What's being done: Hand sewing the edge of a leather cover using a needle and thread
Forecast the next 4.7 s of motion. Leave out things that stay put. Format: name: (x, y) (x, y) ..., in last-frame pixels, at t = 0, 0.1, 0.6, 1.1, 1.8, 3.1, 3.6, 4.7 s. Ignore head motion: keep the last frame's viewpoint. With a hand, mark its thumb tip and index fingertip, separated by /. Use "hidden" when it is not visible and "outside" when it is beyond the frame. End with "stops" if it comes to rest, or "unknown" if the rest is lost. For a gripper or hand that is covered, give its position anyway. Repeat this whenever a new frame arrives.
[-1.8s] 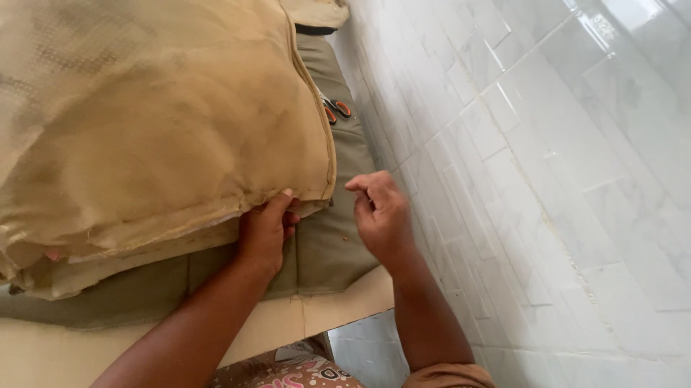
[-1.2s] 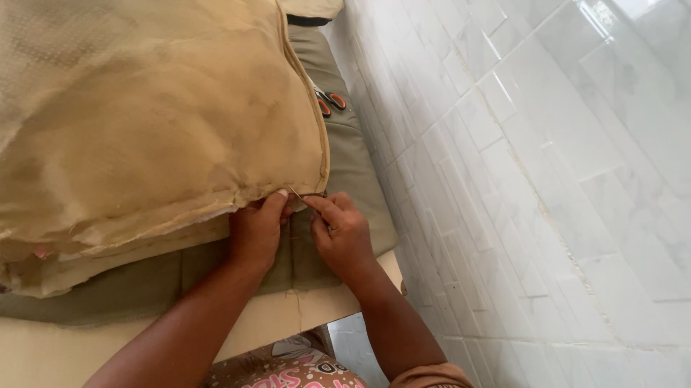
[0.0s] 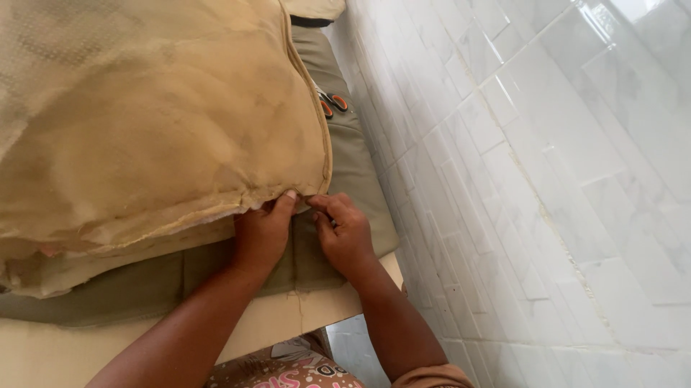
sewing needle with thread: (310, 202) (309, 200) (315, 203) (305, 182) (311, 171) (301, 197) (280, 156) (286, 166)
left hand: (290, 185)/(290, 197) (291, 183)/(291, 196) (292, 187)/(282, 185) (295, 187)/(270, 177) (294, 183)/(275, 176) (271, 192)/(257, 181) (276, 185)/(270, 173) (285, 179)/(253, 180)
right hand: (315, 211)/(309, 199) (315, 210)/(309, 199) (318, 212)/(314, 200) (307, 179)/(303, 178) (313, 198)/(314, 197) (299, 195)/(295, 188) (279, 178)/(282, 176) (303, 186)/(304, 192)

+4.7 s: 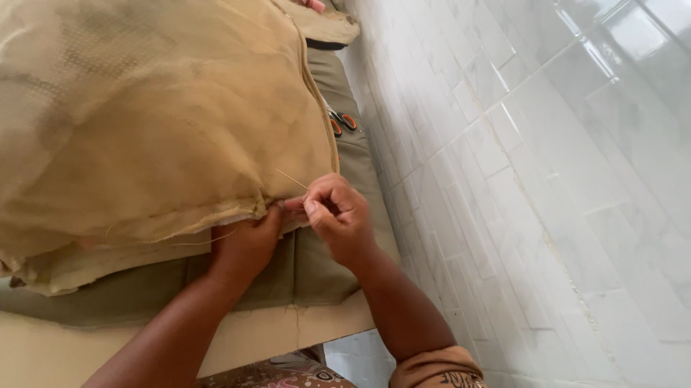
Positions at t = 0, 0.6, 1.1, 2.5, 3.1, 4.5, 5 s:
tan padded leather cover: (164, 131) (169, 125) (158, 127) (145, 125) stops
sewing needle with thread: (294, 180) (363, 192) (309, 212) (265, 209) (264, 202) (264, 207) (333, 234)
left hand: (292, 192)/(261, 192) (272, 207)/(255, 199) (267, 212)/(234, 190) (261, 219)/(252, 222) (270, 198)/(244, 226) (252, 205)/(235, 195) (262, 223)/(237, 202)
right hand: (308, 200)/(309, 206) (363, 215)/(357, 204) (293, 210)/(290, 203) (266, 210)/(269, 204) (266, 206)/(267, 198) (267, 215)/(259, 184) (288, 327)/(273, 307)

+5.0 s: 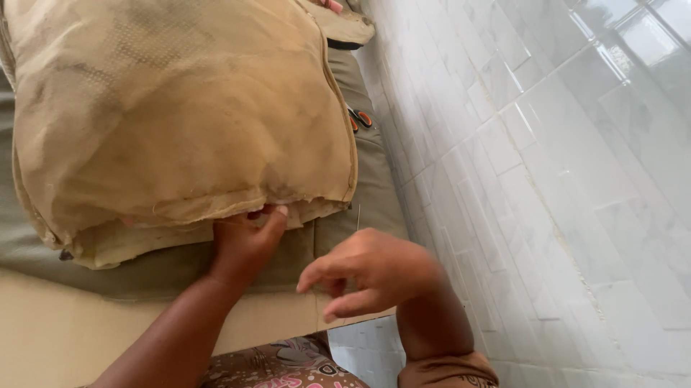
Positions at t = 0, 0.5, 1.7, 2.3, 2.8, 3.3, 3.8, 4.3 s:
sewing needle with thread: (358, 219) (274, 193) (358, 211) (357, 226) (299, 211) (356, 221) (349, 220) (307, 239)
left hand: (285, 212)/(261, 192) (263, 200)/(252, 189) (253, 206)/(251, 213) (243, 198)/(246, 203) (244, 206)/(231, 191) (236, 198)/(239, 201) (229, 205)/(236, 207) (228, 199)/(230, 219)
right hand: (318, 302)/(303, 284) (269, 192)/(270, 183) (261, 202)/(264, 194) (291, 325)/(271, 306) (281, 223)/(277, 211) (241, 196)/(244, 191) (233, 221)/(239, 214) (275, 339)/(238, 315)

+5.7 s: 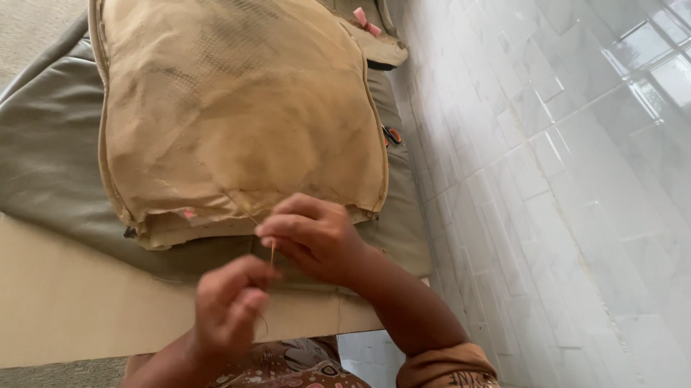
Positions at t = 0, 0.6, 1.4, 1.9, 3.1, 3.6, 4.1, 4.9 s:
sewing needle with thread: (272, 252) (302, 232) (326, 326) (376, 215) (368, 230) (465, 207) (379, 210) (455, 148)
left hand: (259, 290)/(282, 283) (316, 299)/(326, 283) (293, 268)/(306, 260) (273, 181)/(295, 176) (258, 183)/(291, 174) (253, 205)/(276, 203) (351, 247)/(352, 176) (321, 225)/(332, 226)
right hand: (265, 244)/(259, 235) (297, 241)/(285, 214) (348, 367)/(328, 361) (381, 228)/(378, 221) (377, 232)/(368, 232) (471, 207)/(462, 205) (393, 206)/(389, 196) (464, 150)/(453, 133)

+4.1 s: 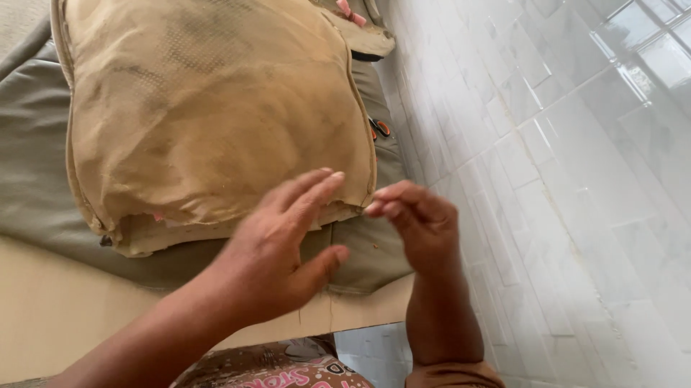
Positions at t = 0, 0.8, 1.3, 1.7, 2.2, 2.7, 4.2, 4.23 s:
sewing needle with thread: (369, 209) (443, 143) (468, 147) (461, 138) (504, 150) (307, 188) (312, 191) (312, 191)
left hand: (340, 249)/(338, 177) (310, 227)/(322, 227) (304, 232)/(315, 231) (300, 231)/(311, 232) (305, 271)/(307, 232) (259, 199)/(255, 192) (306, 268)/(307, 252) (311, 261)/(312, 251)
right hand: (383, 204)/(379, 194) (452, 145)/(440, 128) (487, 138)/(459, 126) (480, 128)/(464, 121) (511, 149)/(489, 147) (295, 209)/(305, 178) (304, 211)/(307, 183) (304, 212)/(307, 183)

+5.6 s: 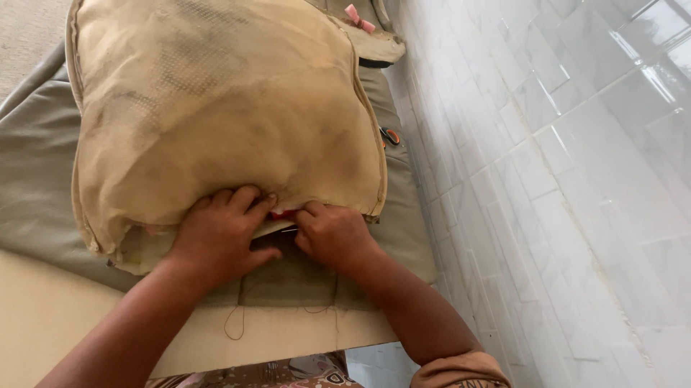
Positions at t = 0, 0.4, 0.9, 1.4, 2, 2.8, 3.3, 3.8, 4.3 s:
tan padded leather cover: (226, 121) (224, 122) (224, 124) (222, 127) (217, 131) (212, 130) (215, 127) stops
sewing needle with thread: (289, 230) (293, 229) (292, 229) (290, 225) (336, 183) (341, 180) (337, 193) (292, 235) (275, 243)
left hand: (274, 247)/(271, 201) (264, 215)/(263, 213) (265, 224)/(282, 201) (262, 216)/(268, 212) (318, 252)/(314, 234) (309, 212)/(304, 214) (297, 245)/(298, 231) (212, 251)/(215, 246) (217, 229)/(215, 235)
right hand: (296, 227)/(307, 226) (280, 246)/(290, 209) (293, 250)/(298, 212) (296, 214)/(298, 215) (329, 194)/(335, 176) (334, 199)/(345, 173) (322, 206)/(335, 188) (297, 239)/(299, 229) (281, 236)/(280, 229)

